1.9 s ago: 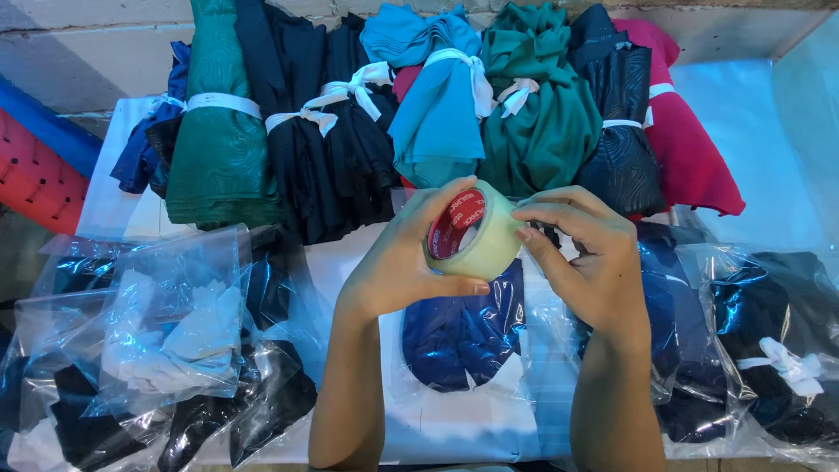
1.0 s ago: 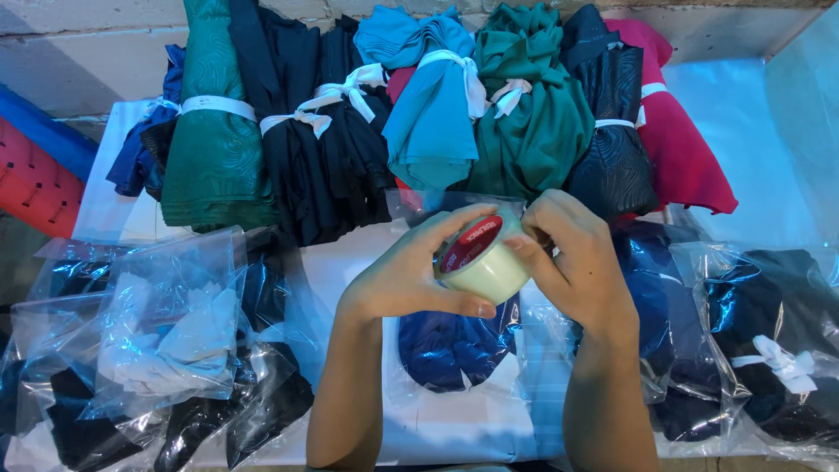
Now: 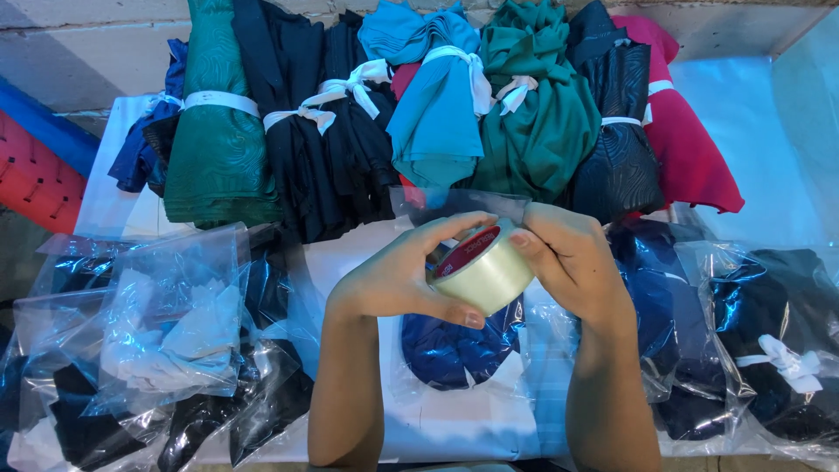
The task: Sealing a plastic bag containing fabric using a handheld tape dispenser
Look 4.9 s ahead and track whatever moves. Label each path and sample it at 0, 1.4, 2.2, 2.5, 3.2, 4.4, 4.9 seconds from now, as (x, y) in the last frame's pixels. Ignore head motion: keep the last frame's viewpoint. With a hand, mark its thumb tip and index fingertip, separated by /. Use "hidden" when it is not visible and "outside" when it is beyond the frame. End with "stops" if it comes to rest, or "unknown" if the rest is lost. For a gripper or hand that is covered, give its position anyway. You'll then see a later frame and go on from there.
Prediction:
roll of clear tape with red core: (481, 267) (478, 236) (484, 239) (481, 242) (482, 238) (475, 255) (472, 266)
left hand: (492, 322)/(497, 215) (492, 290)/(481, 178) (497, 294)/(489, 184) (492, 301)/(488, 184) (494, 293)/(486, 183) (482, 309)/(493, 200) (470, 315)/(490, 214)
right hand: (521, 225)/(514, 253) (531, 234)/(521, 224) (531, 234)/(521, 222) (531, 233)/(521, 233) (531, 215)/(522, 223) (528, 238)/(513, 236) (515, 229)/(508, 235)

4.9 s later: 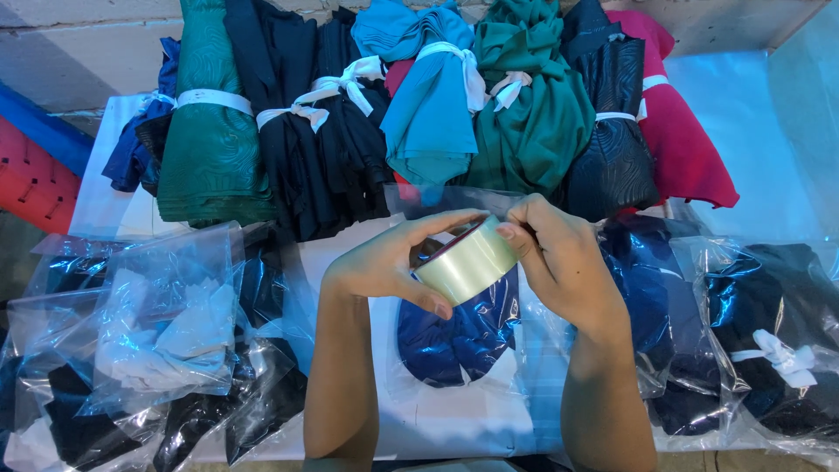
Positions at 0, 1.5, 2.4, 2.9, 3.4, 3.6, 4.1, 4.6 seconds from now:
left hand: (463, 310)/(484, 209) (478, 310)/(492, 213) (469, 313)/(486, 212) (470, 308)/(480, 205) (483, 307)/(492, 209) (480, 307)/(492, 205) (479, 310)/(495, 210) (455, 316)/(488, 218)
right hand: (509, 224)/(501, 230) (534, 216)/(510, 230) (508, 223)/(500, 243) (505, 223)/(494, 212) (520, 224)/(507, 221) (559, 201)/(528, 192) (508, 222)/(505, 235) (520, 225)/(515, 255)

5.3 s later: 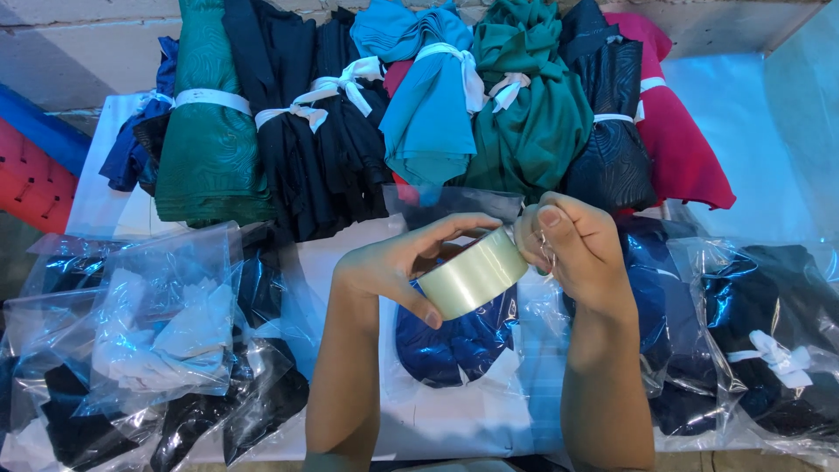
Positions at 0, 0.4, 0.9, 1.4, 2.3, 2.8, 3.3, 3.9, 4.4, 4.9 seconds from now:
roll of clear tape with red core: (471, 274) (469, 276) (465, 258) (462, 274) (462, 253) (469, 251) (465, 267) (464, 283) (461, 295) (504, 278)
left hand: (443, 321)/(494, 219) (442, 323)/(491, 219) (456, 306)/(482, 205) (439, 319)/(484, 225) (450, 301)/(477, 196) (471, 297)/(483, 198) (442, 318)/(481, 211) (445, 335)/(502, 221) (439, 347)/(494, 233) (506, 320)/(535, 224)
right hand: (548, 213)/(536, 246) (613, 213)/(530, 243) (497, 221)/(499, 227) (514, 219)/(514, 255) (535, 205)/(530, 212) (493, 209)/(493, 215) (539, 197)/(525, 206) (529, 208)/(526, 214) (574, 193)/(567, 196) (568, 204)/(567, 210)

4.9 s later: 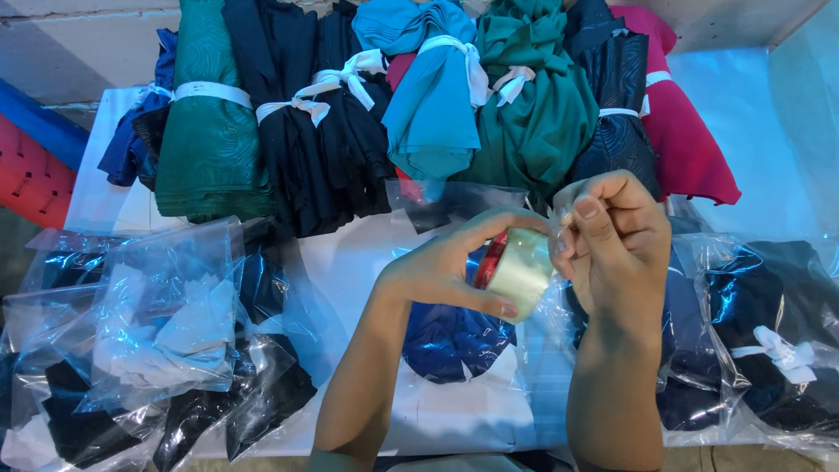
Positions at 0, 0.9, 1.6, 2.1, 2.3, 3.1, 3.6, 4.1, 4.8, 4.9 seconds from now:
roll of clear tape with red core: (515, 273) (500, 261) (543, 268) (539, 260) (523, 266) (504, 318) (499, 322) (498, 358) (533, 289) (533, 290)
left hand: (517, 314)/(547, 218) (517, 316)/(522, 216) (544, 337)/(562, 200) (547, 307)/(560, 216) (524, 317)/(551, 214) (483, 356)/(553, 276) (483, 372)/(549, 275) (459, 403)/(554, 317) (522, 332)/(541, 299) (533, 306)/(541, 296)
right hand: (581, 198)/(581, 204) (657, 162)/(656, 175) (671, 179)/(662, 186) (710, 173)/(709, 177) (735, 171)/(728, 178) (702, 152)/(694, 160) (708, 152)/(704, 163) (696, 153)/(691, 163) (716, 206)/(710, 207) (727, 201)/(715, 207)

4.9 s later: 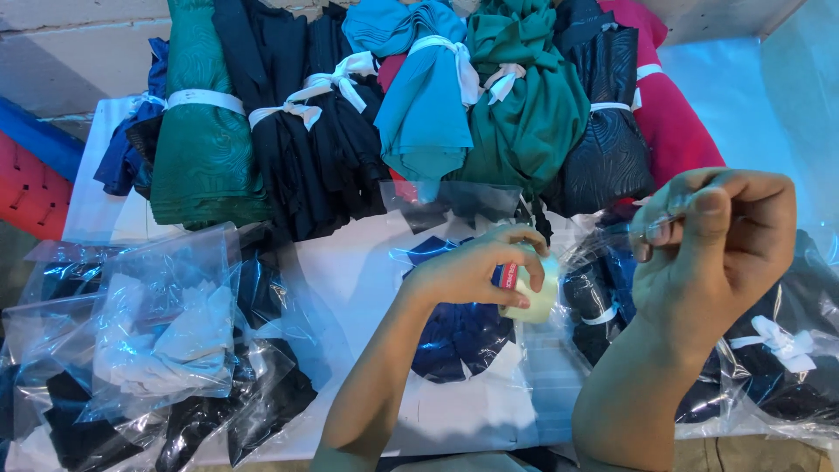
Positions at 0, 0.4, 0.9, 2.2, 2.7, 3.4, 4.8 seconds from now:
roll of clear tape with red core: (528, 288) (540, 306) (484, 333) (479, 314) (462, 208) (473, 194) (511, 253)
left hand: (529, 305)/(536, 294) (524, 327)/(543, 324) (472, 354)/(520, 332) (464, 327)/(509, 272) (418, 196)/(429, 158) (415, 170)/(427, 168) (511, 280)/(502, 200)
right hand: (713, 193)/(702, 200) (794, 165)/(776, 176) (672, 149)/(665, 167) (621, 145)/(587, 141) (554, 216)/(540, 189) (533, 214)/(534, 196) (655, 209)/(662, 209)

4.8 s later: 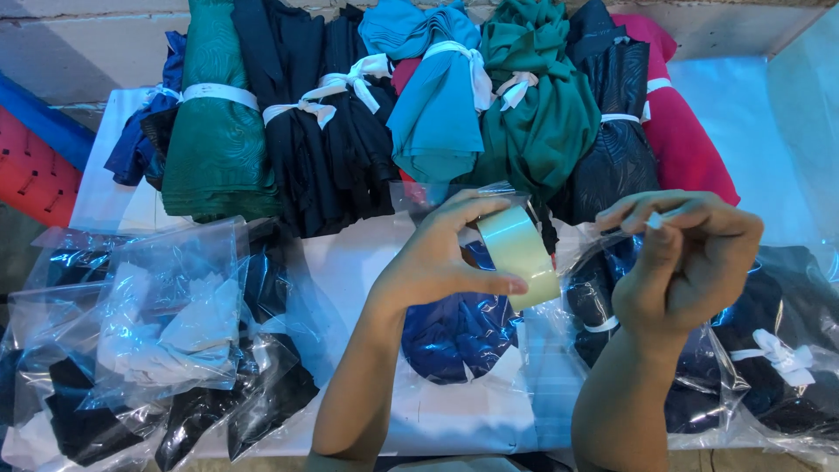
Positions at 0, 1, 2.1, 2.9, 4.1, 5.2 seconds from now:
roll of clear tape with red core: (519, 257) (466, 303) (493, 295) (480, 260) (496, 268) (503, 302)
left hand: (519, 283)/(512, 205) (445, 348)/(480, 232) (486, 342)/(510, 224) (484, 301)/(490, 200) (500, 311)/(516, 207) (496, 349)/(541, 247)
right hand: (666, 218)/(672, 218) (823, 196)/(810, 193) (690, 170)/(692, 180) (695, 189)/(700, 167) (531, 236)/(553, 232) (562, 233)/(547, 259)

